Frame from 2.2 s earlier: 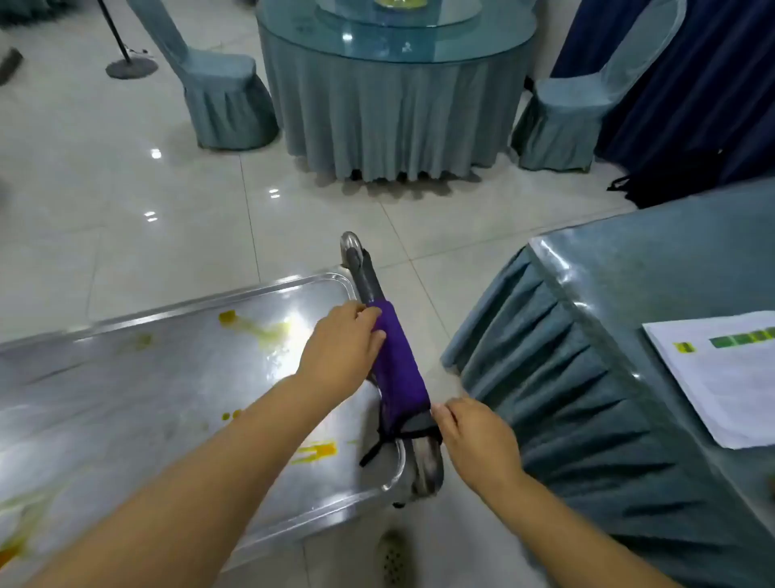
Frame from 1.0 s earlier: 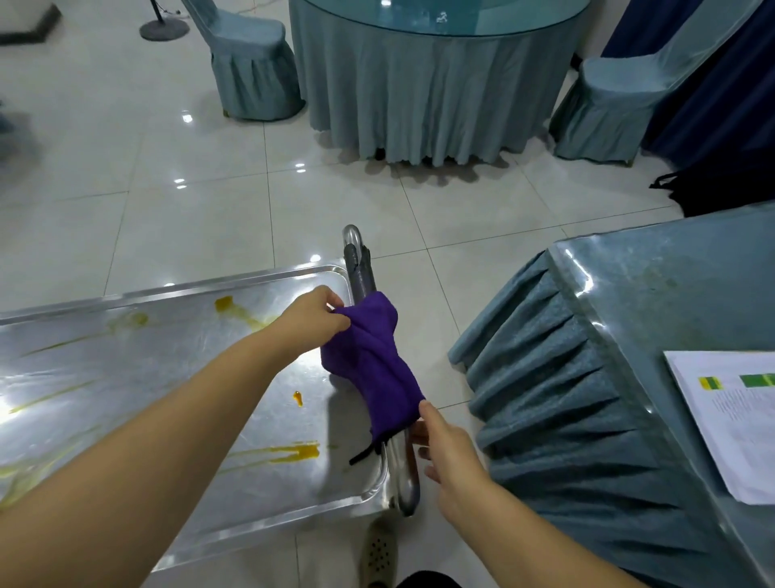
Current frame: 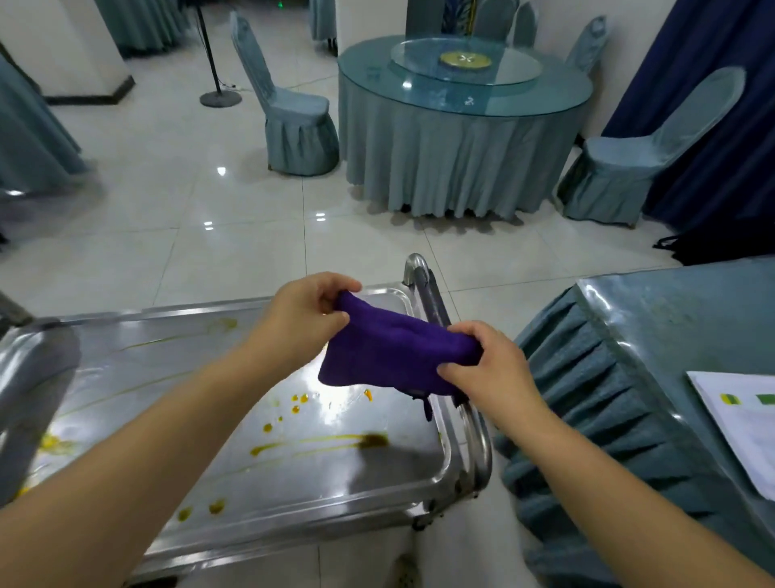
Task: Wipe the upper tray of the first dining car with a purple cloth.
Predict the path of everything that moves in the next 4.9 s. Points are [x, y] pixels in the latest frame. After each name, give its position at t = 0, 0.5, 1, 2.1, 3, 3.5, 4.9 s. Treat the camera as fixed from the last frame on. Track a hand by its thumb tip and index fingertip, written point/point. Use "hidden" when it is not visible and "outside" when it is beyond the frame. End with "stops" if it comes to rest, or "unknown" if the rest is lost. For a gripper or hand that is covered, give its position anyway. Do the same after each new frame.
purple cloth: [397, 353] [437, 436] [403, 467] [388, 313] [388, 421] [359, 317] [340, 340]
left hand: [338, 317]/[363, 289] [377, 397]/[386, 389] [325, 448]/[322, 396] [316, 449]/[324, 387] [321, 470]/[323, 393] [316, 456]/[320, 388] [238, 472]/[237, 404]
right hand: [439, 361]/[443, 332] [462, 444]/[470, 436] [356, 497]/[380, 463] [364, 316]/[366, 288] [349, 416]/[360, 390] [326, 315]/[330, 293] [307, 331]/[320, 310]

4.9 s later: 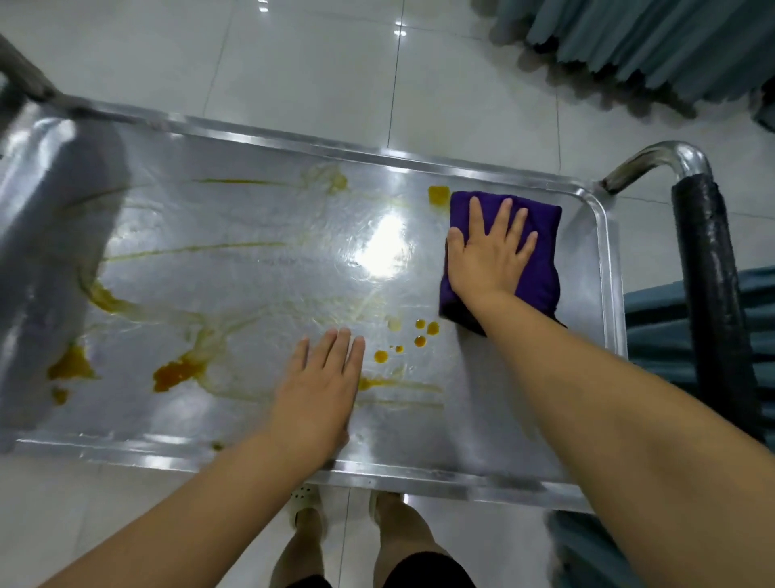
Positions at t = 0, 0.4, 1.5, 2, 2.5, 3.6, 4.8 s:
purple cloth: [501, 258] [488, 238] [452, 274] [430, 262] [395, 417] [366, 288] [344, 204]
left hand: [349, 410]/[356, 322] [343, 405]/[358, 324] [307, 425]/[316, 332] [305, 425]/[316, 331] [302, 426]/[302, 330] [275, 398]/[275, 323] [178, 383]/[192, 290]
right hand: [457, 230]/[481, 200] [442, 225]/[449, 188] [405, 247]/[426, 211] [382, 250]/[391, 208] [355, 416]/[355, 355] [324, 281]/[329, 233] [301, 188]/[316, 145]

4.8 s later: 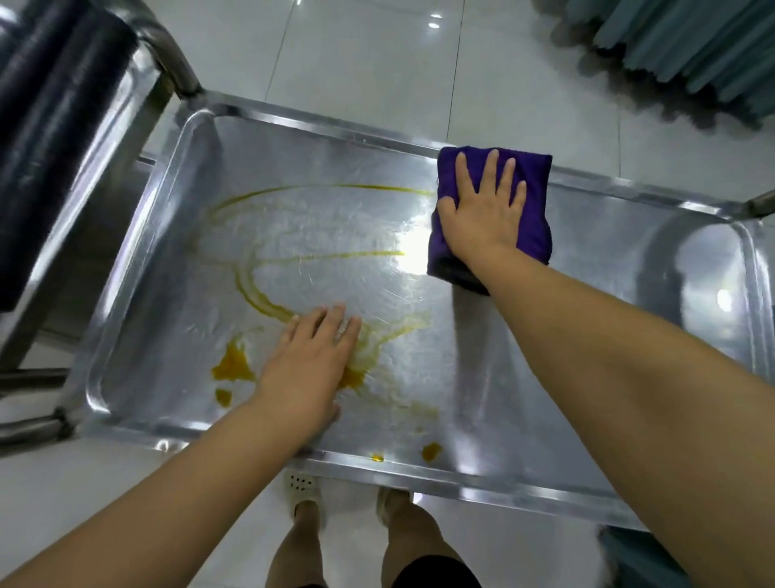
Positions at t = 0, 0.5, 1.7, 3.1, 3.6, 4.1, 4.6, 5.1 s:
purple cloth: [492, 218] [472, 343] [452, 223] [396, 213] [337, 367] [338, 360] [342, 289] [346, 174]
left hand: [341, 394]/[360, 302] [344, 405]/[359, 312] [346, 400]/[356, 306] [243, 408]/[224, 322] [231, 419]/[232, 349] [347, 375]/[362, 316] [102, 223]/[123, 196] [50, 187]/[104, 183]
right hand: [451, 200]/[467, 157] [429, 326]/[444, 275] [404, 201]/[427, 162] [347, 192]/[373, 154] [292, 339]/[319, 289] [379, 340]/[381, 305] [291, 273]/[324, 221] [296, 163]/[316, 120]

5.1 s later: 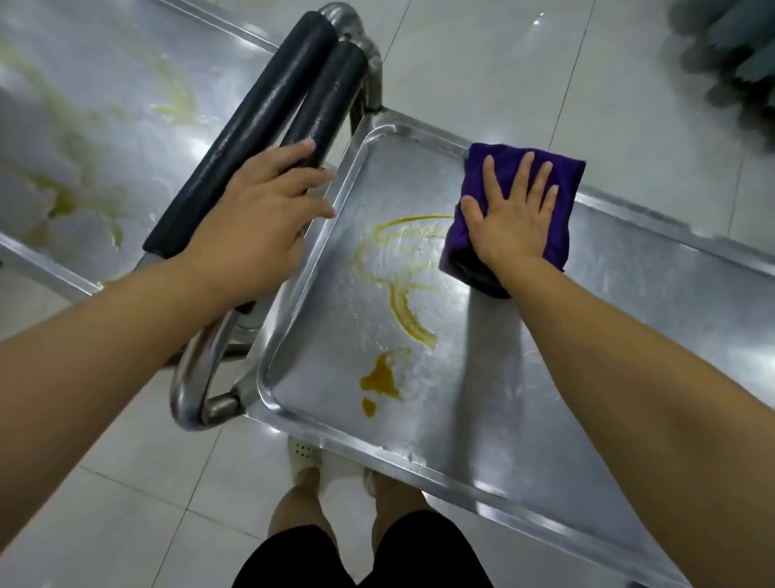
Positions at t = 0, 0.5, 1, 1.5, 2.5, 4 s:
purple cloth: [512, 218] [444, 364] [446, 313] [474, 218] [429, 241] [416, 206]
left hand: [306, 219]/[329, 212] [287, 218]/[324, 224] [288, 219]/[321, 226] [289, 220]/[318, 231] [295, 224]/[320, 233] [300, 221]/[317, 221]
right hand: [467, 200]/[493, 160] [398, 339]/[432, 298] [400, 281]/[438, 245] [424, 195]/[453, 157] [378, 218]/[403, 179] [364, 189]/[375, 152]

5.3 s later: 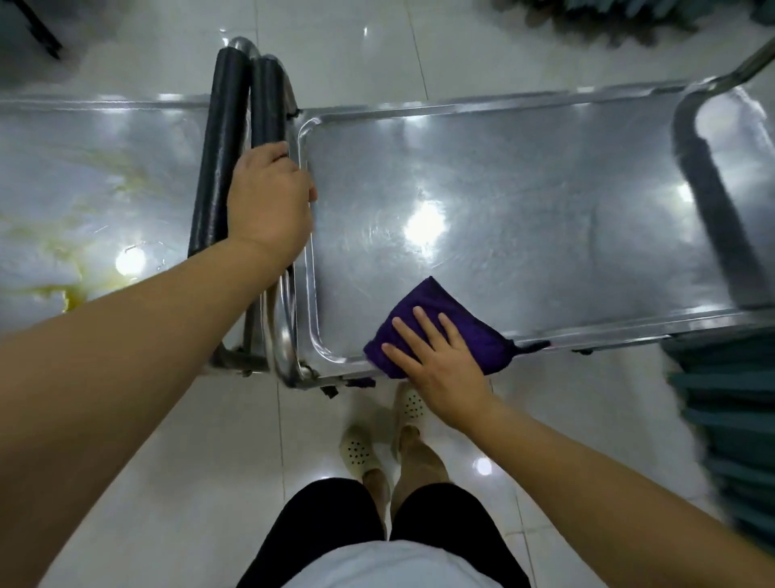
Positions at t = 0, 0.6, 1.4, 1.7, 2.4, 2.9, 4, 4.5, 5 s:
purple cloth: [438, 332] [521, 340] [552, 302] [528, 292] [447, 246] [507, 219] [507, 169] [355, 160] [507, 143]
left hand: [291, 199]/[298, 196] [295, 190]/[298, 191] [299, 194]/[302, 202] [295, 191]/[303, 197] [295, 197]/[301, 204] [297, 195]/[305, 198] [303, 143]/[310, 151] [307, 135]/[308, 155] [307, 134]/[307, 154]
right hand: [419, 385]/[392, 347] [484, 384]/[487, 327] [512, 284]/[523, 248] [487, 268]/[508, 235] [404, 242]/[405, 204] [468, 202]/[489, 171] [472, 152]/[495, 125] [308, 165]/[307, 129] [470, 134]/[482, 102]

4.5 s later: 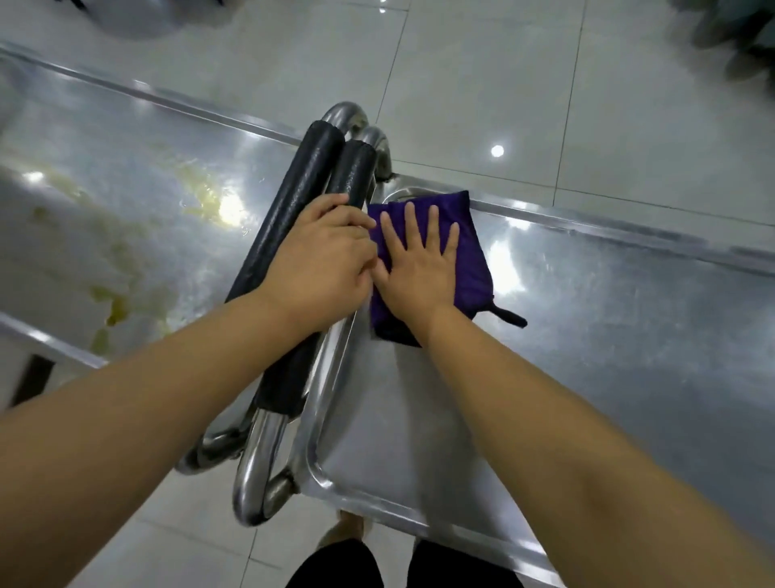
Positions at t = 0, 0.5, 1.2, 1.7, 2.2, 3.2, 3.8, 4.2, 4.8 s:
purple cloth: [429, 264] [627, 309] [440, 224] [614, 255] outside outside [756, 390] [581, 403] outside
left hand: [369, 262]/[366, 272] [369, 261]/[366, 271] [361, 258]/[358, 263] [530, 322]/[526, 287] [561, 358]/[567, 282] [564, 374]/[565, 294] [555, 389]/[544, 338] [530, 502]/[516, 434] [533, 511]/[524, 446]
right hand: [373, 257]/[388, 213] [581, 279]/[616, 242] [400, 203]/[406, 163] [578, 216]/[583, 203] outside outside [715, 351]/[757, 317] [537, 402]/[534, 352] outside

